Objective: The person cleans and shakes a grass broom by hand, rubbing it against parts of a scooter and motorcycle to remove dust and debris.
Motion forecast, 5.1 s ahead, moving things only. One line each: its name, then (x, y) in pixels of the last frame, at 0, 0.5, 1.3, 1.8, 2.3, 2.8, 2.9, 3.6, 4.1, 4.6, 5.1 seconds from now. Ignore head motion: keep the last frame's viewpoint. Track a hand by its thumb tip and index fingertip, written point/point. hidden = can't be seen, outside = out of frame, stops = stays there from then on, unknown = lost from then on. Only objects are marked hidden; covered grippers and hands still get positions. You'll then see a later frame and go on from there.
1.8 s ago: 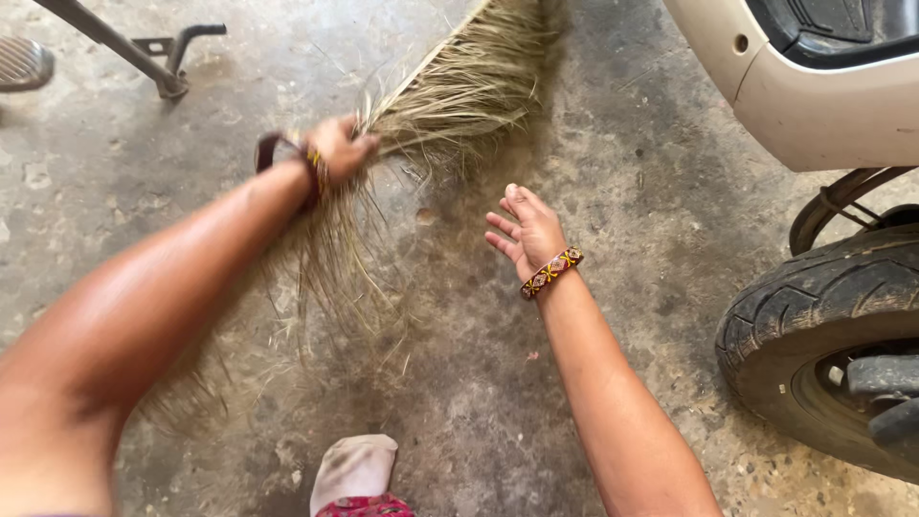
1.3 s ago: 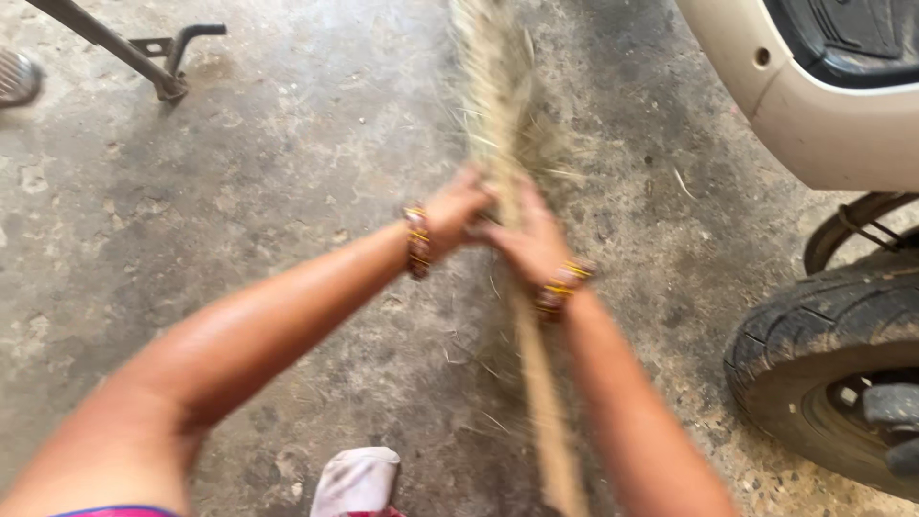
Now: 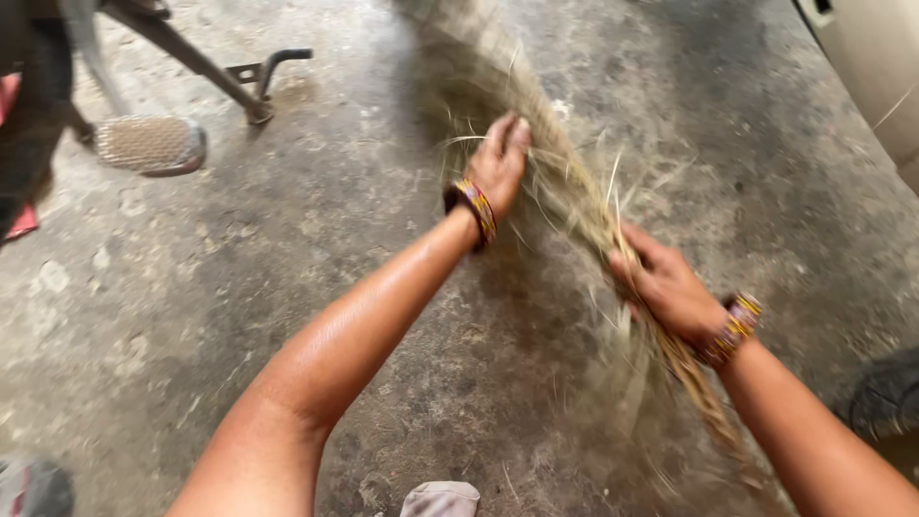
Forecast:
dried grass broom: (596, 223) (517, 209) (462, 182) (431, 75) (628, 95) (639, 66) (559, 66) (613, 232) (719, 311) (620, 179) (604, 210)
left hand: (520, 131)/(504, 121) (484, 134)/(455, 96) (434, 124)/(388, 78) (427, 118)/(386, 82) (461, 134)/(427, 100) (509, 140)/(484, 103) (525, 138)/(502, 100) (615, 186)/(580, 174) (696, 329)/(672, 288) (596, 262)/(575, 213) (572, 182)/(554, 164)
right hand: (612, 256)/(605, 218) (532, 223)/(527, 238) (438, 135)/(430, 149) (436, 63)/(436, 78) (615, 118)/(631, 72) (627, 76)/(635, 32) (566, 90)/(554, 48) (633, 267)/(641, 242) (771, 313)/(735, 292) (645, 168)/(618, 171) (600, 215)/(592, 224)

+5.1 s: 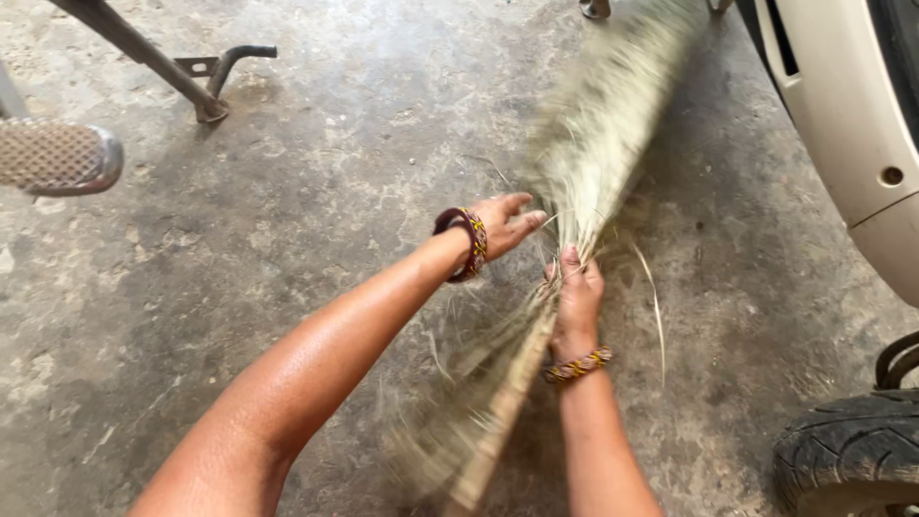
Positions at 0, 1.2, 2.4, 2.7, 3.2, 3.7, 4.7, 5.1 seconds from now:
dried grass broom: (574, 244) (593, 391) (705, 382) (620, 412) (734, 430) (672, 400) (745, 469) (693, 502)
left hand: (544, 215)/(527, 194) (580, 376)/(603, 369) (634, 204)/(578, 180) (673, 218)/(621, 180) (694, 239)/(647, 201) (725, 254)/(686, 204) (718, 255)/(680, 207) (751, 278)/(715, 231)
right hand: (570, 249)/(562, 257) (624, 433)/(633, 406) (702, 366)/(723, 358) (628, 437)/(642, 401) (732, 419)/(758, 413) (696, 414)/(704, 407) (746, 452)/(771, 450) outside/(722, 506)

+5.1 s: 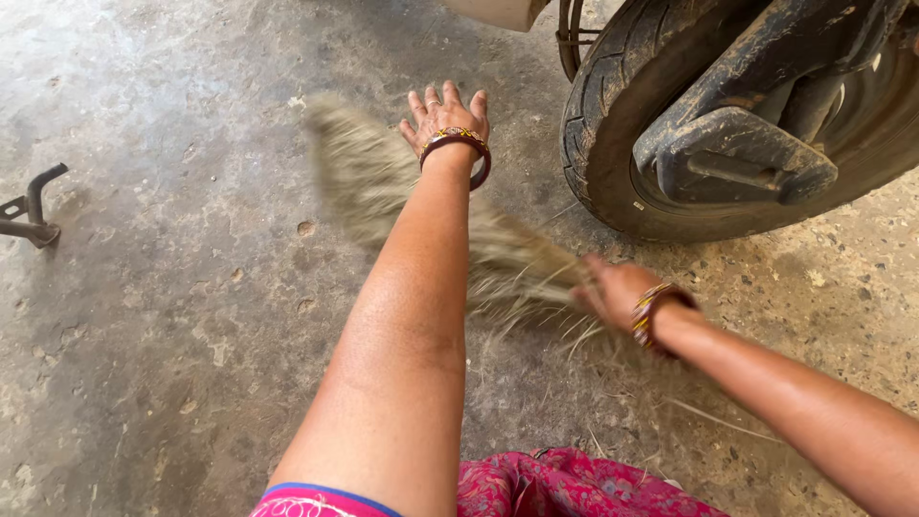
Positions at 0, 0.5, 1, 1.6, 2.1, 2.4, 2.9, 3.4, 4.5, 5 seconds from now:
dried grass broom: (560, 280) (567, 308) (650, 312) (626, 318) (675, 412) (807, 439) (766, 507) outside outside outside
left hand: (479, 95)/(445, 81) (455, 93)/(423, 85) (506, 117)/(479, 114) (511, 96)/(486, 71) (557, 216)/(539, 193) (604, 249)/(583, 226) (762, 331)/(730, 328) (875, 460)/(838, 394) outside/(854, 409) (878, 440)/(831, 385)
right hand: (575, 287)/(587, 270) (626, 336)/(590, 299) (662, 360)/(672, 346) (668, 356)/(653, 303) (740, 473)/(719, 406) outside/(874, 473) outside outside outside/(914, 439) outside

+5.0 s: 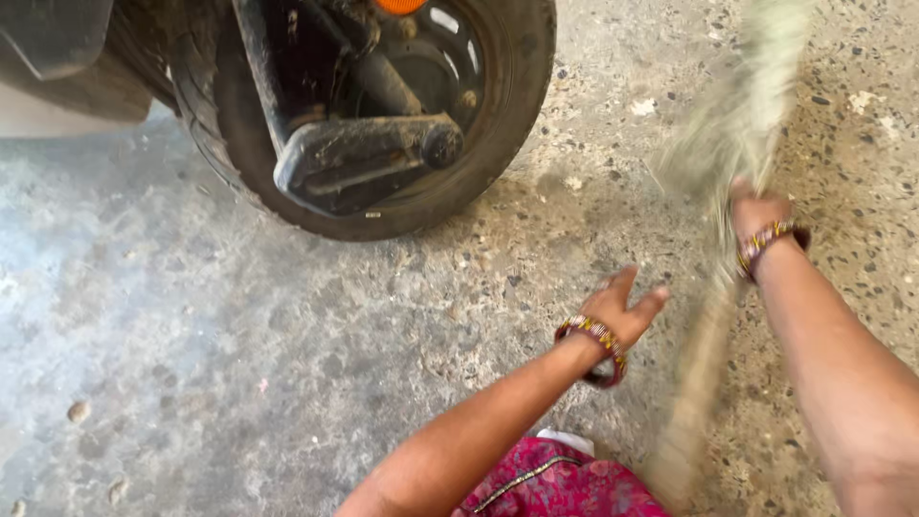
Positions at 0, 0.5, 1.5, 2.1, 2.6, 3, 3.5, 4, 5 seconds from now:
dried grass broom: (732, 215) (675, 265) (641, 262) (688, 183) (597, 162) (753, 182) (675, 146) (683, 185) (601, 109)
left hand: (666, 295)/(629, 264) (610, 310)/(621, 270) (601, 312)/(597, 282) (621, 248)/(609, 198) (593, 145)/(569, 176) (664, 100)/(618, 110) (611, 119)/(576, 131) (587, 90)/(551, 98) (564, 55)/(523, 62)
right hand: (731, 182)/(737, 200) (654, 264)/(675, 260) (623, 259)/(628, 251) (657, 190)/(670, 178) (597, 120)/(597, 122) (755, 165)/(768, 176) (662, 95)/(684, 105) (669, 161)/(683, 172) (584, 97)/(591, 93)

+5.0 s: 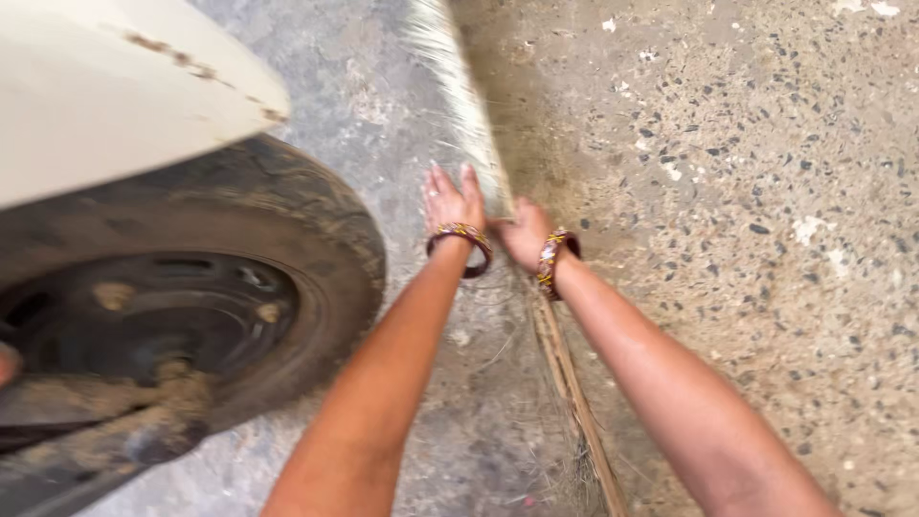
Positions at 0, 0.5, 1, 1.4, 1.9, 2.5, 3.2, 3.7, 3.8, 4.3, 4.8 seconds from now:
dried grass broom: (510, 230) (691, 209) (516, 216) (491, 293) (534, 212) (599, 213) (621, 228) (543, 259) (554, 252) (618, 231) (626, 234)
left hand: (469, 166)/(431, 164) (517, 120)/(475, 117) (476, 103)/(422, 90) (445, 37)/(391, 13) (422, 73)/(370, 63) (424, 95)/(383, 91) (411, 113)/(394, 132) (421, 110)/(393, 129) (413, 112)/(390, 136) (419, 95)/(390, 113) (412, 100)/(380, 116)
right hand: (488, 218)/(500, 208) (676, 196)/(701, 198) (506, 230)/(515, 216) (486, 298)/(488, 296) (516, 220)/(535, 195) (586, 201)/(611, 188) (628, 233)/(631, 230) (536, 266)/(549, 246) (558, 263)/(567, 251) (606, 230)/(609, 227) (635, 240)/(623, 237)

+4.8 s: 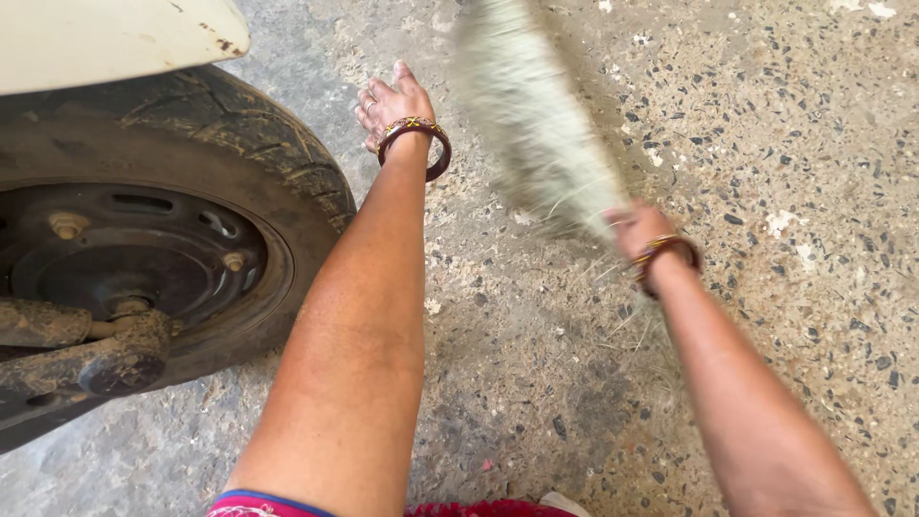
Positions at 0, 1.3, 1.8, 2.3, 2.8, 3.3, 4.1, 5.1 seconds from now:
dried grass broom: (603, 215) (502, 228) (671, 209) (531, 202) (544, 223) (629, 227) (477, 196) (658, 326)
left hand: (398, 66)/(366, 81) (418, 79)/(385, 92) (426, 76)/(396, 87) (424, 94)/(388, 96) (401, 57)/(364, 59) (427, 42)/(398, 45) (374, 32)/(339, 59) (572, 15)/(537, 13)
right hand: (611, 221)/(601, 218) (508, 238)/(518, 229) (654, 190)/(668, 201) (537, 217)/(530, 212) (563, 242)/(572, 251) (625, 220)/(641, 232) (482, 215)/(474, 217) (701, 340)/(716, 332)

